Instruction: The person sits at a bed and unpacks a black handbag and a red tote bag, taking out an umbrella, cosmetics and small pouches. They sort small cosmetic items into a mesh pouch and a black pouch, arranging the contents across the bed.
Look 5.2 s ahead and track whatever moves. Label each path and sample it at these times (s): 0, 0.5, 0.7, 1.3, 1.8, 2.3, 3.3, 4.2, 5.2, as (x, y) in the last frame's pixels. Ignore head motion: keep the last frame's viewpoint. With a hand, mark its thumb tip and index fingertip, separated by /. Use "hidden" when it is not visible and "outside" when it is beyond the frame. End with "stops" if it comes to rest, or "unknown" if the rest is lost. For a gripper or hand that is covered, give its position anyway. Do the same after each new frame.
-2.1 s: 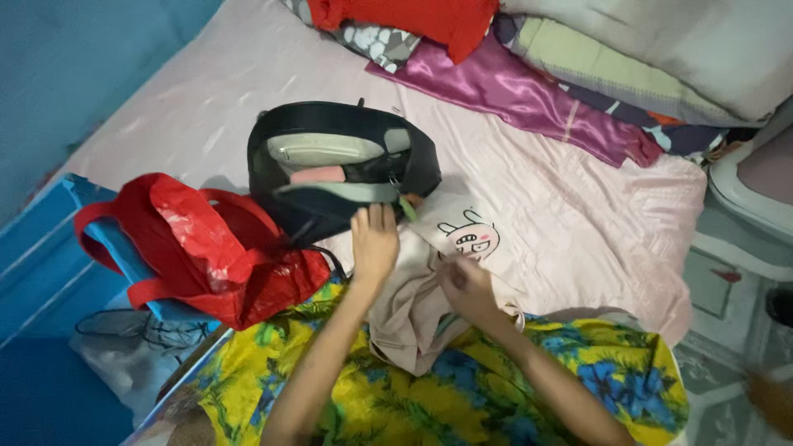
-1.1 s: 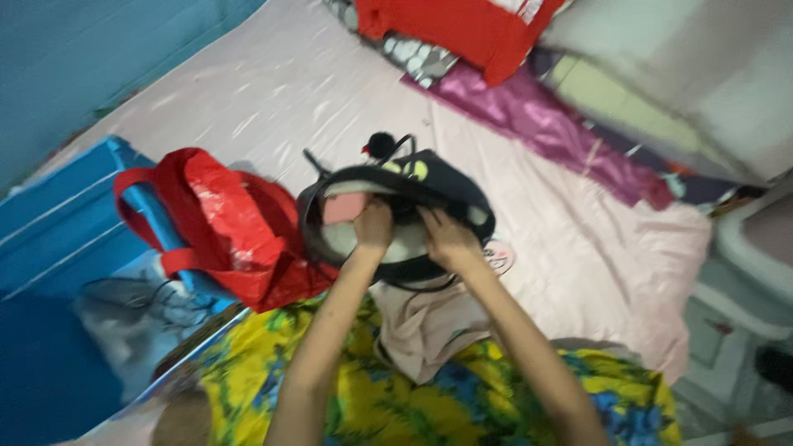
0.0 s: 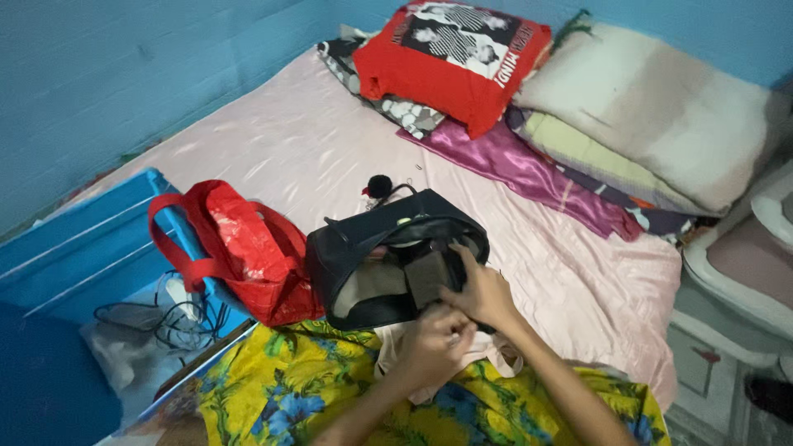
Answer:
black leather handbag: (390, 260) (390, 265) (392, 264) (385, 265) (389, 268) (392, 265) (395, 269) (400, 274) (400, 274)
black mesh cosmetics pouch: (430, 279) (443, 314) (443, 310) (443, 312) (444, 323) (452, 322) (471, 328) (457, 306) (498, 334)
light blue compact: hidden hidden hidden hidden hidden hidden hidden (452, 300) (485, 336)
pink makeup sponge: hidden hidden hidden hidden hidden hidden hidden (447, 269) (481, 298)
left hand: (468, 331)/(463, 331) (447, 280)/(430, 254) (441, 275)/(430, 253) (434, 285)/(425, 266) (440, 276)/(440, 256) (454, 252)/(452, 255) (470, 281)/(450, 255) (440, 271)/(423, 274) (482, 310)/(475, 283)
right hand: (441, 293)/(455, 242) (460, 265)/(457, 249) (462, 244)/(457, 239) (464, 231)/(455, 230) (455, 260)/(450, 234) (459, 258)/(466, 248) (493, 328)/(504, 293) (465, 293)/(474, 264) (524, 336)/(495, 308)

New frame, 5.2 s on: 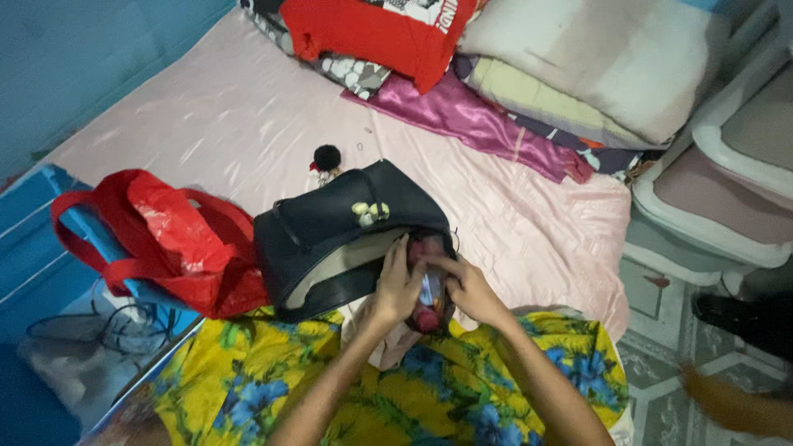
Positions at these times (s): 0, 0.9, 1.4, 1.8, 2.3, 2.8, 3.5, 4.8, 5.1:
black leather handbag: (347, 242) (347, 242) (347, 242) (360, 232) (387, 163) (423, 154) (419, 157) (417, 154) (413, 154)
black mesh cosmetics pouch: (429, 285) (520, 241) (503, 233) stops
light blue compact: (428, 290) (517, 244) (501, 236) stops
cream compact: hidden (505, 252) (486, 234) stops
mauve makeup sponge: hidden (529, 215) (511, 207) (508, 209) stops
pink makeup sponge: (418, 251) (508, 215) (493, 211) stops
left hand: (415, 263)/(406, 236) (501, 204)/(498, 187) (484, 226)/(494, 206) (381, 259)/(381, 229) (367, 147)/(375, 126) (414, 99)/(422, 88) (478, 138)/(469, 136) (492, 121)/(487, 118) (490, 121)/(487, 120)
right hand: (459, 284)/(428, 259) (549, 218)/(531, 202) (532, 212)/(512, 186) (453, 212)/(448, 171) (481, 97)/(479, 86) (493, 122)/(503, 80) (504, 154)/(504, 132) (529, 121)/(528, 124) (535, 114)/(532, 114)

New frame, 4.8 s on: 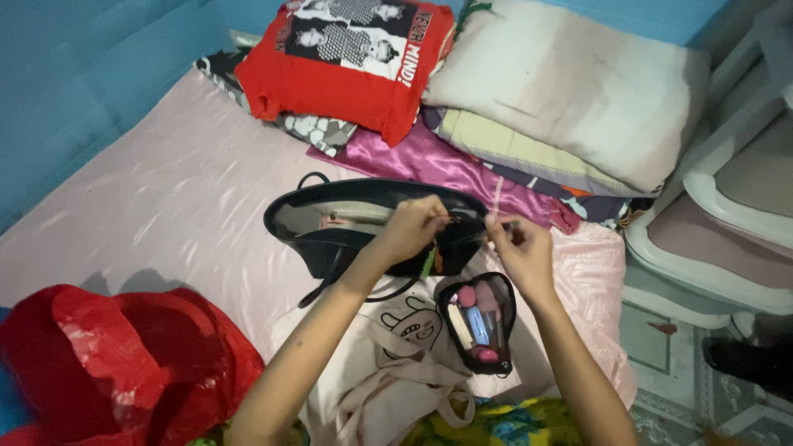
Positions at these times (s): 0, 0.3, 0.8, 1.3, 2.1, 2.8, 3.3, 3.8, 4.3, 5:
black leather handbag: (378, 232) (374, 229) (381, 219) (394, 217) (384, 216) stops
red tote bag: (124, 369) (124, 369) (124, 369) (124, 369) (138, 347) (181, 325) (312, 305) (320, 309) (283, 285) (289, 295)
left hand: (445, 220)/(441, 215) (446, 215)/(443, 213) (439, 188)/(428, 193) (286, 192)/(280, 175) (110, 344)/(76, 360) (184, 334)/(190, 312) (311, 403)/(310, 392) (237, 352)/(251, 308) (121, 247)/(75, 239) (190, 321)/(203, 267)
right hand: (489, 222)/(490, 222) (495, 215)/(492, 211) (510, 173)/(512, 180) (526, 179)/(531, 192) (204, 276)/(190, 259) (163, 252)/(176, 222) (323, 266)/(322, 243) (336, 307)/(356, 263) (322, 308)/(292, 285) (333, 337)/(316, 293)

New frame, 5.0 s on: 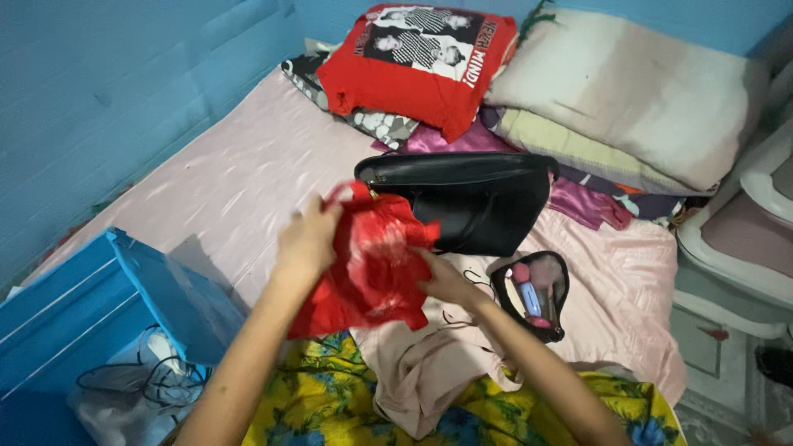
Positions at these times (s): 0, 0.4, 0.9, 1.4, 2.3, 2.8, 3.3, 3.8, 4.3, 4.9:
black mesh cosmetics pouch: (532, 295) (532, 295) (528, 302) (527, 302) (510, 289) (527, 286) stops
red tote bag: (365, 263) (383, 287) (369, 294) (374, 298) (374, 298) (374, 298) (384, 292) (370, 277) (376, 290) (378, 293)
light blue compact: (530, 300) (530, 300) (528, 300) (526, 300) (590, 266) (581, 254) (448, 270) (355, 282) hidden hidden
left hand: (325, 248)/(336, 208) (372, 284)/(377, 232) (443, 271)/(438, 249) (534, 313)/(527, 287) (510, 277)/(506, 249) (516, 295)/(523, 271) (400, 274)/(409, 242) (307, 257)/(310, 221) (347, 277)/(358, 243) (379, 296)/(387, 248)
right hand: (421, 284)/(409, 246) (447, 303)/(437, 264) (531, 294)/(527, 277) (530, 310)/(540, 275) (605, 277)/(613, 257) (601, 272)/(599, 251) (473, 292)/(461, 273) (379, 290)/(361, 275) (368, 288)/(351, 275) (412, 270)/(401, 260)

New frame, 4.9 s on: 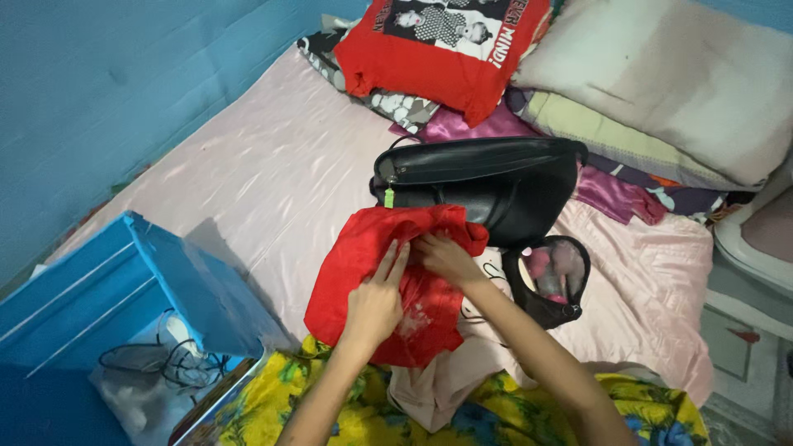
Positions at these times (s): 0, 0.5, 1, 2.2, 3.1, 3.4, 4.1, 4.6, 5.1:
cream compact: (527, 274) (535, 266) (544, 258) hidden hidden hidden hidden hidden hidden
left hand: (391, 294)/(401, 243) (415, 309)/(428, 259) (407, 311)/(418, 251) (387, 311)/(409, 260) (445, 307)/(457, 275) (427, 301)/(425, 254) (397, 310)/(394, 260) (415, 316)/(403, 269) (430, 329)/(448, 285)
right hand: (427, 265)/(415, 253) (537, 283)/(536, 274) (547, 272)/(559, 258) (392, 314)/(398, 306) (567, 261)/(573, 247) (539, 258)/(551, 237) (396, 275)/(395, 260) (476, 282)/(475, 272) (540, 286)/(551, 282)

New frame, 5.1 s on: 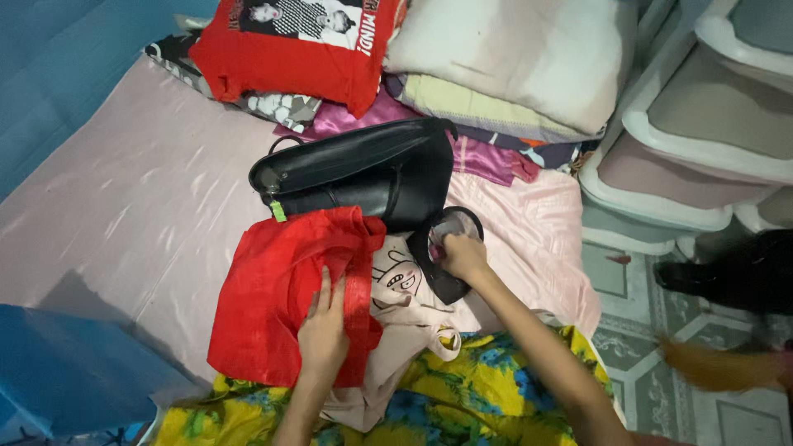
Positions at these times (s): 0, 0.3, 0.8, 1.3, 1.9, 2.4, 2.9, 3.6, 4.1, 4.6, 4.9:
pink makeup sponge: (440, 235) (441, 230) (308, 290) hidden hidden hidden hidden hidden hidden hidden hidden
left hand: (334, 324)/(342, 276) (337, 316)/(339, 265) (295, 311)/(285, 257) (266, 322)/(267, 263) (287, 315)/(288, 261) (383, 281)/(382, 258) (446, 281)/(454, 255) (438, 305)/(449, 264) (441, 292)/(463, 263) (433, 301)/(445, 269) (384, 286)/(385, 263)
right hand: (435, 256)/(445, 249) (437, 236)/(443, 220) (307, 304)/(297, 284) (279, 325)/(278, 312) (281, 330)/(281, 319) (447, 229)/(450, 222) (442, 234)/(442, 229) (443, 237)/(438, 231) (455, 248)/(450, 233) (427, 261)/(431, 248) (417, 261)/(428, 244)

